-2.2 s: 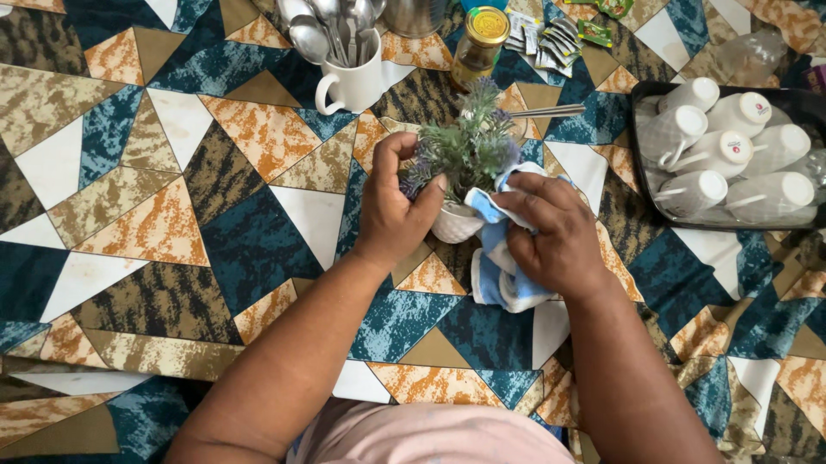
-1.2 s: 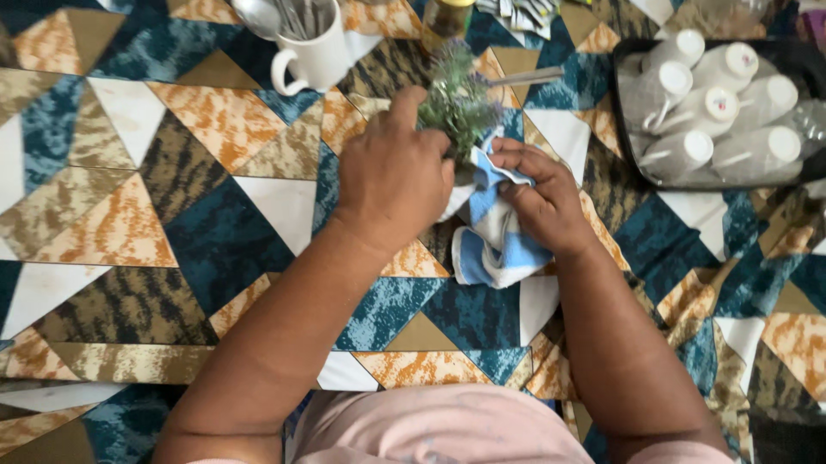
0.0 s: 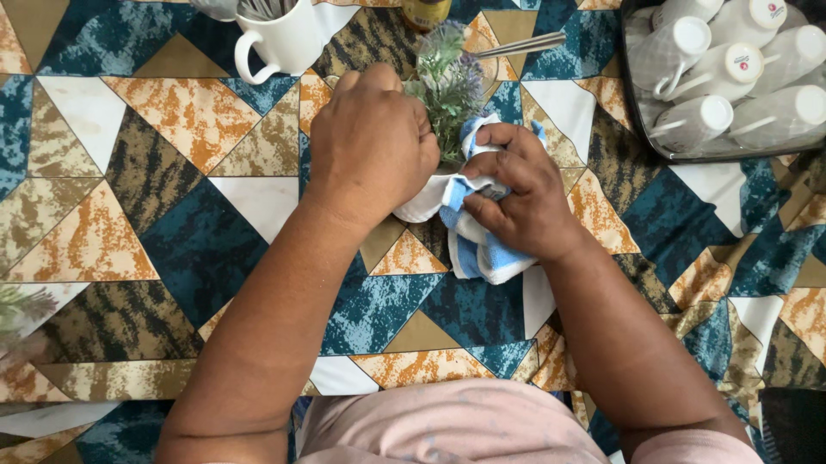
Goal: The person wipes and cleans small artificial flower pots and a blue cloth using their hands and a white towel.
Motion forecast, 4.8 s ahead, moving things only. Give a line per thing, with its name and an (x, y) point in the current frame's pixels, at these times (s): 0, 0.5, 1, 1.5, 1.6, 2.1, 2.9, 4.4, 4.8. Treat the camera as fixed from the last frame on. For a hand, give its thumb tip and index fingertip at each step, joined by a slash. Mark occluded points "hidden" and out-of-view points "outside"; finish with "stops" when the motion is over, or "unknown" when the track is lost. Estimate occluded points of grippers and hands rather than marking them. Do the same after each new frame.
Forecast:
artificial lavender plant in white pot: (444, 126) (434, 138) (425, 148) (428, 140) (428, 139) (418, 140) (419, 144) (437, 134) (427, 138)
left hand: (428, 139)/(415, 138) (419, 140)/(412, 137) (307, 240)/(309, 238) (285, 284)/(288, 285) (280, 317)/(282, 320) outside (377, 263)/(359, 214) (423, 161)/(415, 164) (418, 166)/(411, 160)
right hand: (464, 201)/(471, 174) (462, 206)/(460, 177) (460, 203)/(462, 174) (463, 197)/(464, 171) (464, 197)/(466, 170) (465, 196)/(461, 174) (470, 205)/(463, 178) (463, 204)/(458, 184) (464, 207)/(457, 183)

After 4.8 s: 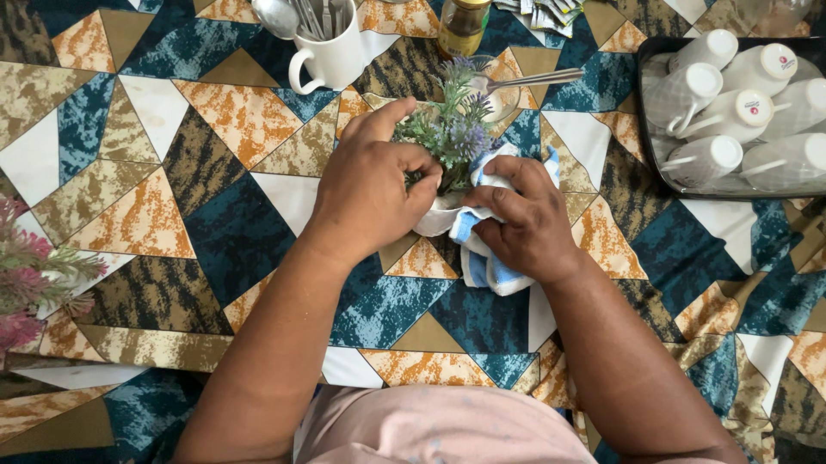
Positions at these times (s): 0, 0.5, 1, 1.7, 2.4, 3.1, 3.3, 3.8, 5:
artificial lavender plant in white pot: (445, 157) (455, 155) (443, 156) (434, 158) (433, 156) (435, 103) (434, 88) (458, 140) (461, 145)
blue and white striped towel: (483, 245) (483, 245) (484, 244) (484, 246) (481, 239) (546, 186) (553, 186) (506, 223) (531, 255)
left hand: (435, 181)/(429, 175) (443, 185)/(435, 182) (421, 185)/(417, 184) (335, 348)/(323, 351) (345, 360)/(332, 351) (448, 175)/(429, 117) (457, 157)/(423, 101) (469, 195)/(460, 149) (465, 183)/(445, 130)
right hand: (476, 223)/(470, 199) (477, 223)/(469, 200) (475, 224)/(469, 200) (482, 220)/(473, 194) (482, 215)/(472, 191) (573, 141)/(583, 115) (612, 134)/(602, 116) (533, 158)/(518, 134) (530, 203)/(534, 201)

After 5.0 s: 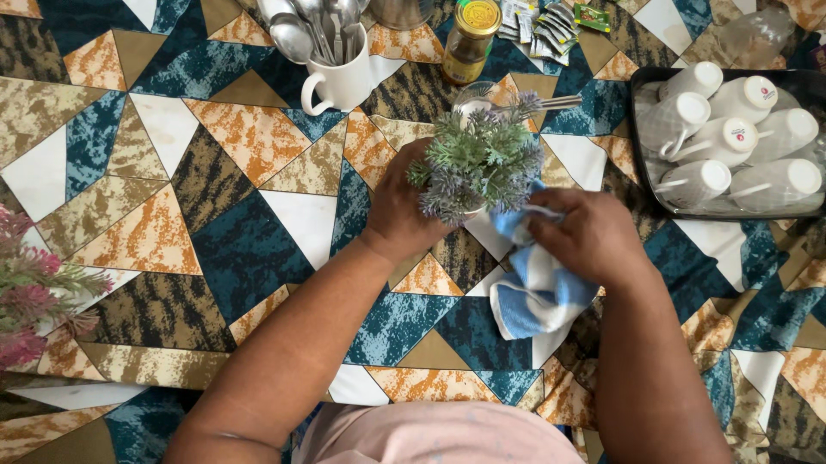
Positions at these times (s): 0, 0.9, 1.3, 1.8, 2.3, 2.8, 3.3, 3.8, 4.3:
artificial lavender plant in white pot: (475, 168) (481, 177) (484, 180) (484, 180) (479, 175) (445, 147) (449, 128) stops
blue and white striped towel: (537, 273) (513, 297) (513, 297) (504, 302) (493, 291) (499, 306) (450, 327) outside (323, 385)
left hand: (475, 203)/(456, 152) (473, 208)/(458, 159) (468, 209)/(449, 149) (461, 209)/(443, 148) (469, 207)/(452, 153) (465, 204)/(447, 154) (391, 323)/(380, 281) outside outside
right hand: (535, 223)/(539, 220) (487, 256)/(505, 236) (483, 256)/(500, 236) (473, 263)/(499, 255) (471, 232)/(472, 226) (471, 271)/(469, 261) (431, 325)/(423, 314) outside outside

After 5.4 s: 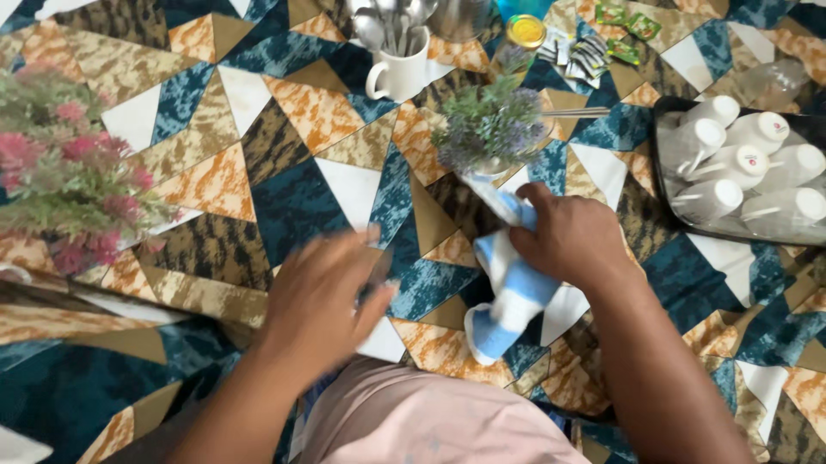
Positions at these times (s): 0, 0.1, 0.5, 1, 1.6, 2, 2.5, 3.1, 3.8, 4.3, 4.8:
artificial lavender plant in white pot: (488, 133) (488, 133) (471, 123) (455, 122) (491, 147) (487, 134) (495, 127) (487, 138) (469, 115) (496, 142) (496, 140)
blue and white striped towel: (511, 273) (505, 253) (476, 228) (461, 231) (456, 260) (456, 258) (471, 236) (460, 258) (475, 248) (483, 262) (486, 251)
left hand: (388, 299)/(370, 271) (421, 245)/(402, 190) (480, 177)/(462, 132) (429, 148)/(460, 129) (493, 206)/(487, 163) (495, 196)/(484, 149) (471, 171)/(481, 142) (460, 185)/(484, 155) (471, 180)/(477, 141) (497, 206)/(497, 168) (492, 190)/(485, 146)
right hand: (515, 237)/(525, 200) (519, 214)/(533, 181) (506, 189)/(525, 152) (469, 216)/(486, 175) (480, 221)/(494, 198) (478, 228)/(497, 195) (484, 212)/(519, 164) (476, 224)/(481, 198) (483, 218)/(498, 175) (520, 213)/(515, 172) (491, 224)/(514, 164)

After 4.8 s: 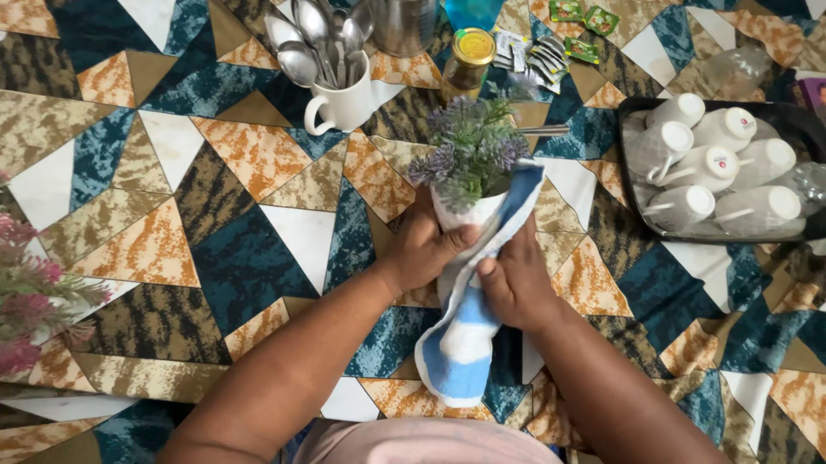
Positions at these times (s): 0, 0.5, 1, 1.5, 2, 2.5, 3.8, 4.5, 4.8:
artificial lavender plant in white pot: (471, 174) (462, 165) (437, 160) (445, 166) (428, 163) (455, 172) (453, 160) hidden hidden
blue and white striped towel: (470, 296) (458, 301) (447, 294) (452, 299) (448, 305) (452, 317) (444, 301) (745, 265) (774, 307)
left hand: (471, 229)/(460, 179) (453, 215)/(445, 168) (445, 211)/(447, 175) (456, 222)/(457, 181) (427, 198)/(435, 167) (472, 236)/(455, 188) (472, 227)/(464, 169) (468, 191)/(432, 115) (485, 182)/(442, 106)
right hand: (472, 270)/(493, 199) (452, 279)/(477, 206) (439, 293)/(466, 212) (448, 278)/(479, 201) (444, 286)/(473, 207) (457, 266)/(469, 224) (469, 229)/(468, 206) (775, 199)/(773, 184) (817, 250)/(816, 237)

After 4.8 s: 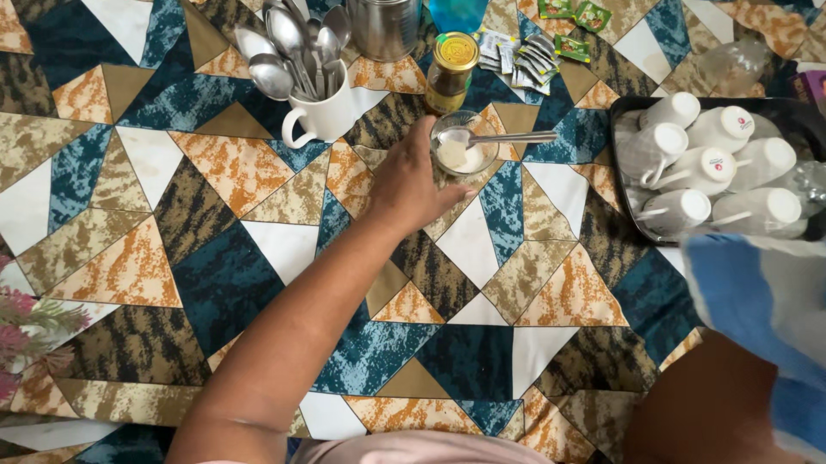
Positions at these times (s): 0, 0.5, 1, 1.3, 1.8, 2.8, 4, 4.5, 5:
artificial lavender plant in white pot: hidden hidden hidden (551, 155) (414, 171) (185, 82) (213, 80) (213, 80) (225, 69)
blue and white striped towel: (772, 316) (686, 319) (591, 322) (529, 324) (436, 303) (434, 265) (439, 264) stops
small glass bowl with spoon: (463, 144) (534, 112) (550, 105) stops
white mug holding spoons: (323, 103) (323, 103) (323, 103) (323, 103) (323, 103) (323, 103) (358, 91) (393, 88) (393, 88)
left hand: (470, 191)/(423, 113) (547, 146)/(501, 74) (556, 154)/(518, 78) (433, 185)/(417, 150) (426, 234)/(407, 167) (252, 112)/(186, 103) (339, 115)/(338, 97) (344, 122)/(324, 127) (276, 112)/(156, 53)

